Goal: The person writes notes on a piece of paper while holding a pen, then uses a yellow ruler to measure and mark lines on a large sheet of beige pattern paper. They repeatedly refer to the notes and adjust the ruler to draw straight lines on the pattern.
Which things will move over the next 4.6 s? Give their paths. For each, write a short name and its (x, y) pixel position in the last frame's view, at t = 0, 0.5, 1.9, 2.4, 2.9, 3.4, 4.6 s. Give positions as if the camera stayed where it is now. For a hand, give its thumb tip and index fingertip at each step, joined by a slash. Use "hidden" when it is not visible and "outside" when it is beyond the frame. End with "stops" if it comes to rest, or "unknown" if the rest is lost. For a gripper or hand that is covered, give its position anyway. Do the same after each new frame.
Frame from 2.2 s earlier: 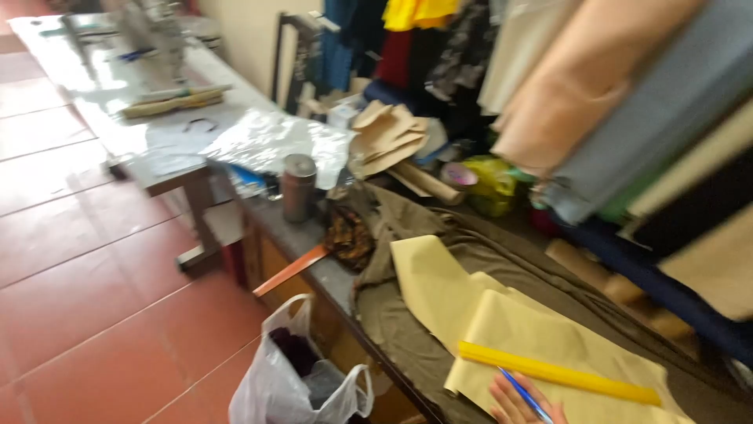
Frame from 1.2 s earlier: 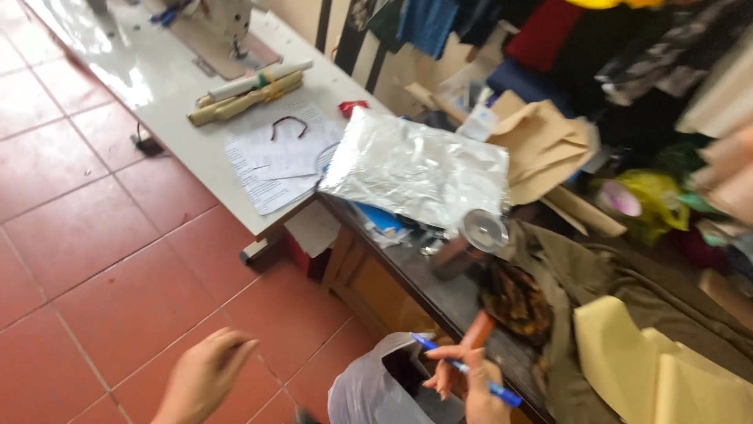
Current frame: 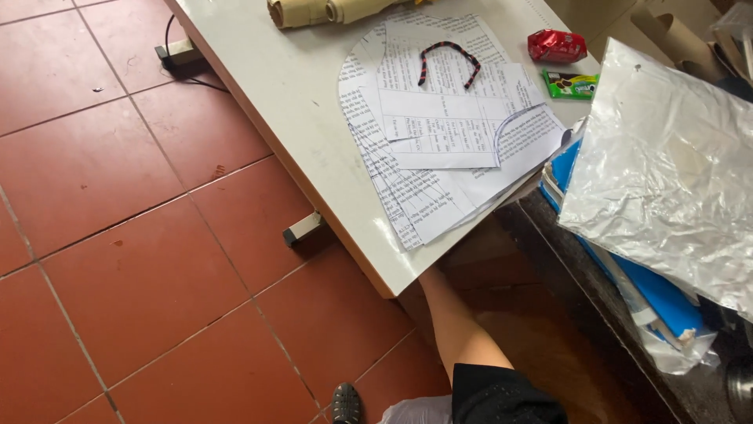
blue ballpoint pen: (418, 309) (455, 370) hidden hidden hidden hidden outside
white sheet of handwritten notes: (436, 270) (439, 293) outside hidden outside outside outside
right hand: (369, 261)/(371, 248) (444, 336)/(430, 318) unknown

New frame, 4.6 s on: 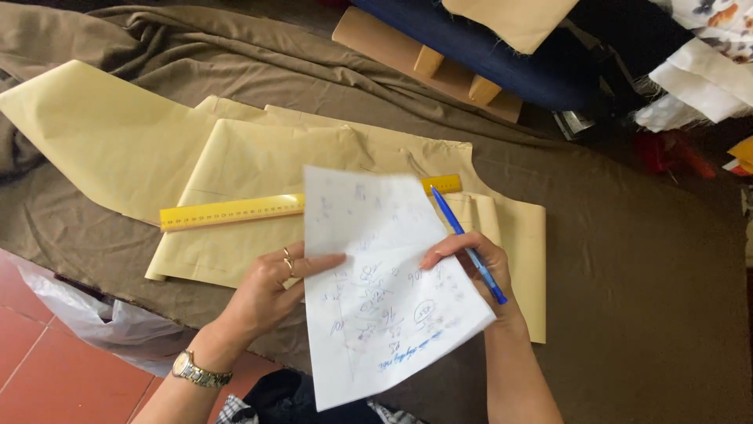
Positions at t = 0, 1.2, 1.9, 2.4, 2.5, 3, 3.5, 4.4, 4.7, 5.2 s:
blue ballpoint pen: (468, 245) (424, 221) (421, 222) (422, 220) (423, 219) (426, 218) (429, 214) (424, 218) stops
white sheet of handwritten notes: (382, 283) (370, 254) stops
left hand: (326, 279)/(344, 259) (368, 275)/(386, 245) (363, 276)/(386, 246) (364, 277)/(387, 245) (365, 277)/(386, 245) (369, 278)/(387, 246) stops
right hand: (429, 276)/(441, 251) (397, 219)/(398, 215) (396, 220)/(396, 218) (397, 220)/(397, 220) (397, 220)/(397, 220) (400, 219)/(401, 217) (403, 215)/(403, 215) (397, 219)/(398, 218) (397, 220)/(398, 217) (397, 224)/(399, 224)

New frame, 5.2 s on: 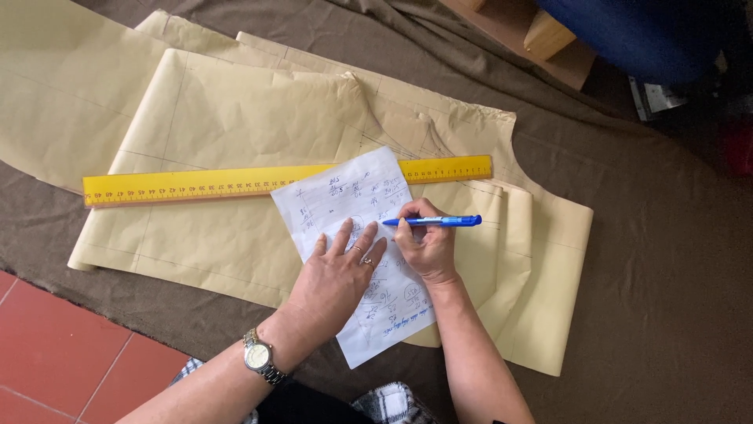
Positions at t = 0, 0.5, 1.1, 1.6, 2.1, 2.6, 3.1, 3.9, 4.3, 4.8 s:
blue ballpoint pen: (432, 221) (430, 223) (433, 221) (428, 227) (439, 221) (445, 219) (436, 219) (434, 220) (447, 215) (454, 231)
right hand: (397, 222)/(400, 221) (395, 222)/(396, 221) (399, 221)/(400, 221) (396, 226)/(395, 226) (407, 221)/(406, 221) (411, 217)/(410, 218) (402, 218)/(402, 220) (400, 222)/(400, 224) (409, 210)/(408, 211) (417, 225)/(418, 225)

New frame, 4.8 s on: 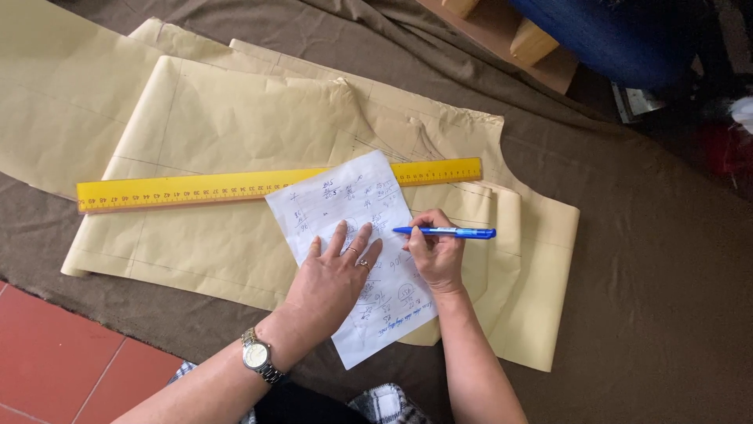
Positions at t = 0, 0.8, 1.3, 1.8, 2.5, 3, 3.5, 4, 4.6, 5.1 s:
blue ballpoint pen: (445, 232) (446, 229) (449, 228) (447, 230) (445, 226) (444, 229) (514, 275) (535, 284) (507, 271) (452, 267)
left hand: (345, 286)/(376, 248) (347, 286)/(376, 248) (344, 284)/(377, 247) (343, 282)/(378, 247) (345, 283)/(377, 246) (349, 283)/(371, 247) (352, 290)/(369, 244) (348, 286)/(368, 242) (270, 206)/(263, 162) (263, 201)/(252, 180)
right hand: (409, 227)/(410, 227) (413, 225)/(412, 226) (415, 224)/(415, 224) (413, 223)/(414, 226) (411, 225)/(412, 227) (418, 221)/(411, 225) (506, 245)/(492, 233) (521, 259)/(521, 256) (483, 255)/(498, 247) (441, 255)/(443, 251)

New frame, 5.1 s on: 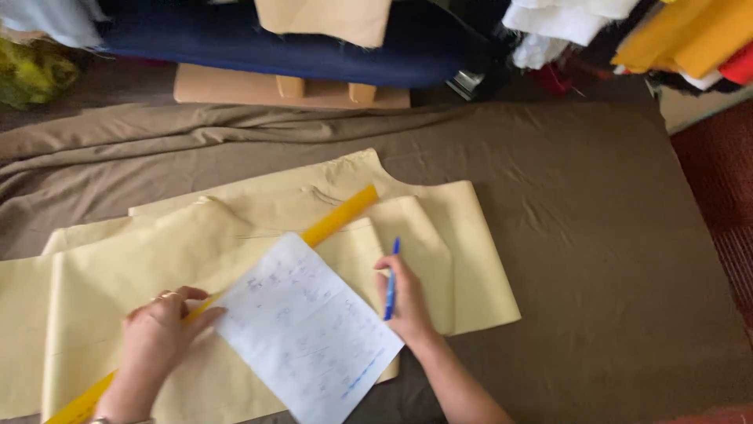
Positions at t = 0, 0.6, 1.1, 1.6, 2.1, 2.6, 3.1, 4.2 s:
blue ballpoint pen: (392, 279) (392, 286) (469, 249) (463, 249) (468, 249) (451, 272) (457, 266) (391, 267)
white sheet of handwritten notes: (306, 330) (306, 330) (306, 330) (306, 330) (306, 330) (306, 330) (306, 330) (258, 335)
yellow ruler: (218, 302) (185, 284) stops
beige pattern paper piece: (212, 324) (190, 325) stops
left hand: (219, 313)/(203, 301) (177, 301)/(162, 304) (327, 322)/(328, 293) (353, 319)/(360, 284) (349, 319)/(361, 287) (352, 319)/(360, 287) (355, 320)/(359, 287) (256, 308)/(238, 287)
right hand: (378, 274)/(378, 270) (367, 284)/(373, 276) (444, 244)/(456, 237) (439, 248)/(451, 242) (441, 246)/(453, 240) (426, 269)/(428, 262) (435, 261)/(438, 254) (364, 272)/(380, 259)

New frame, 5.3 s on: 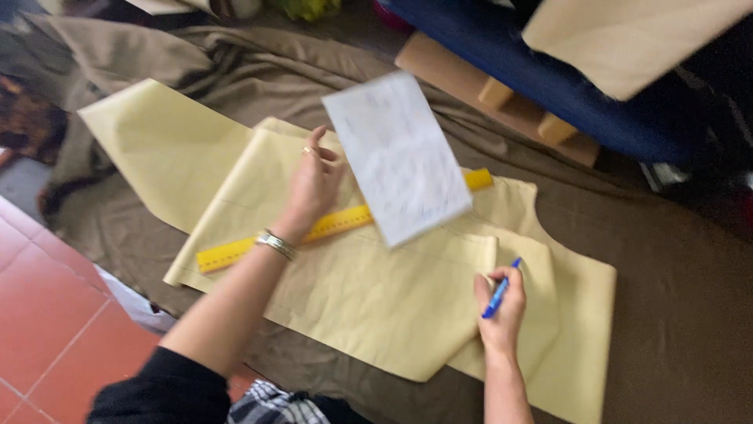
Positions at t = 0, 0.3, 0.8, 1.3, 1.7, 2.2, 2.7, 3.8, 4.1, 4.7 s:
blue ballpoint pen: (501, 289) (502, 291) (511, 290) (526, 299) (583, 333) (595, 342) (578, 334) (576, 332) (573, 336) (572, 344)
white sheet of handwritten notes: (397, 159) (415, 141) stops
yellow ruler: (345, 220) (354, 229) (340, 226) (331, 232) (346, 228) (350, 229) (340, 233) stops
left hand: (342, 166)/(324, 131) (341, 246)/(337, 211) (331, 237)/(328, 224) (324, 240)/(327, 219) (319, 237)/(326, 223) (322, 236)/(327, 224) (326, 237)/(332, 223) (333, 246)/(332, 209) (442, 310)/(465, 289) (463, 352)/(479, 299)
right hand: (480, 277)/(492, 278) (483, 278)/(494, 275) (492, 283)/(508, 276) (511, 284)/(522, 282) (583, 314)/(574, 309) (596, 322)/(584, 321) (570, 314)/(568, 311) (551, 314)/(572, 312) (548, 318)/(567, 318) (546, 326)/(567, 325)

